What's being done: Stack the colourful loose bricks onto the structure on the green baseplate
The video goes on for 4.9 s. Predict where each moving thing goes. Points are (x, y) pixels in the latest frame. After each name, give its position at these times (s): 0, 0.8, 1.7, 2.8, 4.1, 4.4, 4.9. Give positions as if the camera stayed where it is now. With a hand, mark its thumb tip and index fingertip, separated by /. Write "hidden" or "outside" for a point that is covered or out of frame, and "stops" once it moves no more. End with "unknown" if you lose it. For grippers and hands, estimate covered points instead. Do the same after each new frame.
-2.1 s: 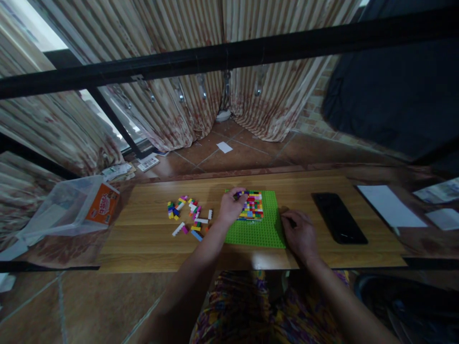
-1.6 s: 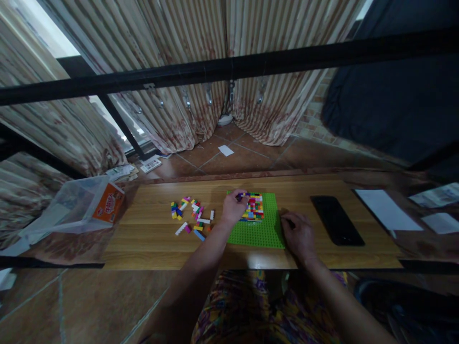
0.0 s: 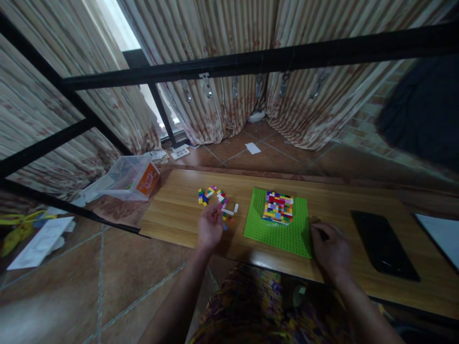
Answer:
small pink brick: hidden (213, 215) (243, 208) (280, 207) (276, 201) hidden hidden
left hand: (220, 212)/(222, 206) (212, 218)/(214, 215) (243, 209)/(246, 208) (283, 211)/(284, 210) (278, 210)/(279, 195) (285, 215)/(288, 199) (285, 215)/(287, 199)
right hand: (314, 228)/(311, 228) (314, 229)/(312, 229) (315, 227)/(310, 226) (317, 225)/(312, 224) (290, 201)/(292, 202) stops

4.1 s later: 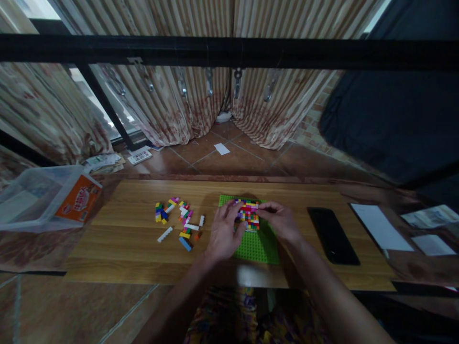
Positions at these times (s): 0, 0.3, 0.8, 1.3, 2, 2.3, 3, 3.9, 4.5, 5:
pile of loose colourful bricks: (179, 221) (179, 221) (179, 221) (179, 221) (179, 221) (179, 221) (171, 217) (182, 225) (189, 231) (186, 230)
left hand: (245, 222)/(244, 205) (252, 225)/(254, 208) (252, 225)/(253, 208) (231, 253)/(227, 228) (187, 262)/(185, 243) (187, 254)/(181, 234) (176, 247)/(180, 232) (168, 215)/(171, 200) (169, 223)/(173, 210) (158, 230)/(162, 221)
right hand: (255, 210)/(258, 210) (256, 209)/(259, 211) (255, 209)/(259, 212) (264, 250)/(263, 241) (268, 254)/(264, 244) (229, 259)/(222, 252) (190, 241)/(181, 237) (174, 213)/(165, 209) (195, 219)/(186, 214) (198, 243)/(195, 246)

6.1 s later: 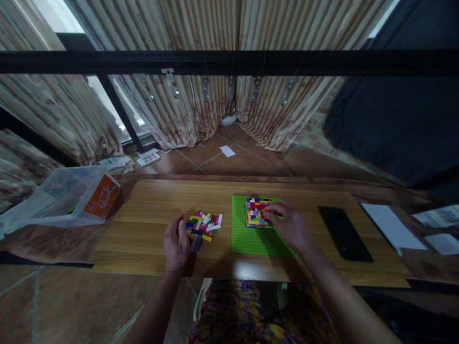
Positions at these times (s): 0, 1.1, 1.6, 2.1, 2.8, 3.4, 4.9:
long yellow brick: (207, 238) (207, 238) (207, 238) (205, 237) (258, 223) (266, 210) (263, 205)
right hand: (266, 211)/(264, 213) (261, 212)/(254, 213) (251, 223)/(243, 220) (206, 239)/(203, 238) (264, 227)/(259, 226) (268, 209)/(262, 209) (264, 203)/(265, 201)

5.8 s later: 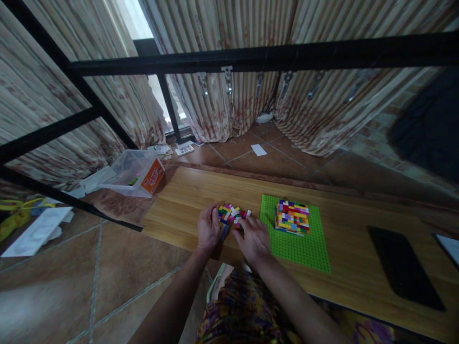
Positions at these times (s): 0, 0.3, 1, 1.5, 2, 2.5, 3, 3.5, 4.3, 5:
small red brick: hidden (237, 224) (260, 233) (269, 244) (315, 229) (310, 214) (308, 212) (308, 213) hidden hidden
small magenta brick: hidden hidden hidden hidden (260, 238) (255, 236) (256, 238) (255, 238) (257, 238) (278, 242)
left hand: (215, 210)/(219, 206) (215, 210)/(218, 206) (259, 233)/(258, 234) (272, 248)/(268, 249) (261, 239)/(260, 239) (256, 238)/(256, 237) (256, 238)/(257, 238) (256, 238)/(258, 237) (257, 243)/(257, 232) (256, 244)/(259, 239)
right hand: (237, 229)/(236, 224) (239, 225)/(238, 224) (263, 234)/(259, 231) (271, 244)/(269, 250) (316, 230)/(312, 230) (311, 214)/(309, 214) (310, 214)/(310, 212) (310, 214)/(310, 213) (259, 237)/(255, 239) (279, 241)/(277, 241)

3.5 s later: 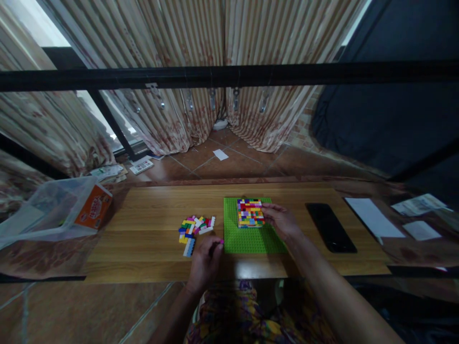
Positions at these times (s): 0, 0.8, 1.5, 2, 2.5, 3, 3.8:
small magenta brick: (221, 245) (222, 244) (240, 243) (252, 214) (251, 212) (244, 206) hidden
small dark green brick: hidden hidden (221, 248) (221, 247) (227, 223) (233, 210) hidden
left hand: (222, 245)/(224, 243) (222, 250)/(222, 238) (222, 251)/(224, 245) (222, 250)/(225, 245) (227, 226)/(230, 222) (233, 212)/(237, 208) (237, 212)/(241, 209)
right hand: (262, 209)/(264, 207) (224, 243)/(221, 246) (239, 242)/(239, 242) (254, 216)/(252, 216) (253, 213)/(251, 213) (245, 207)/(244, 210) (247, 214)/(241, 214)

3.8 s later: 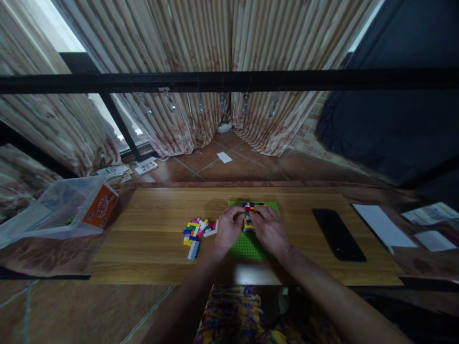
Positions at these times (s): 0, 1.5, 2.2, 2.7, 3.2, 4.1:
left hand: (242, 216)/(247, 213) (231, 229)/(234, 228) (194, 262)/(198, 245) (189, 267)/(195, 244) (191, 268)/(196, 246) (194, 262)/(196, 246)
right hand: (253, 218)/(246, 218) (246, 216)/(245, 211) (213, 248)/(208, 245) (213, 229)/(212, 226) (214, 231)/(210, 231) (219, 232)/(216, 229)

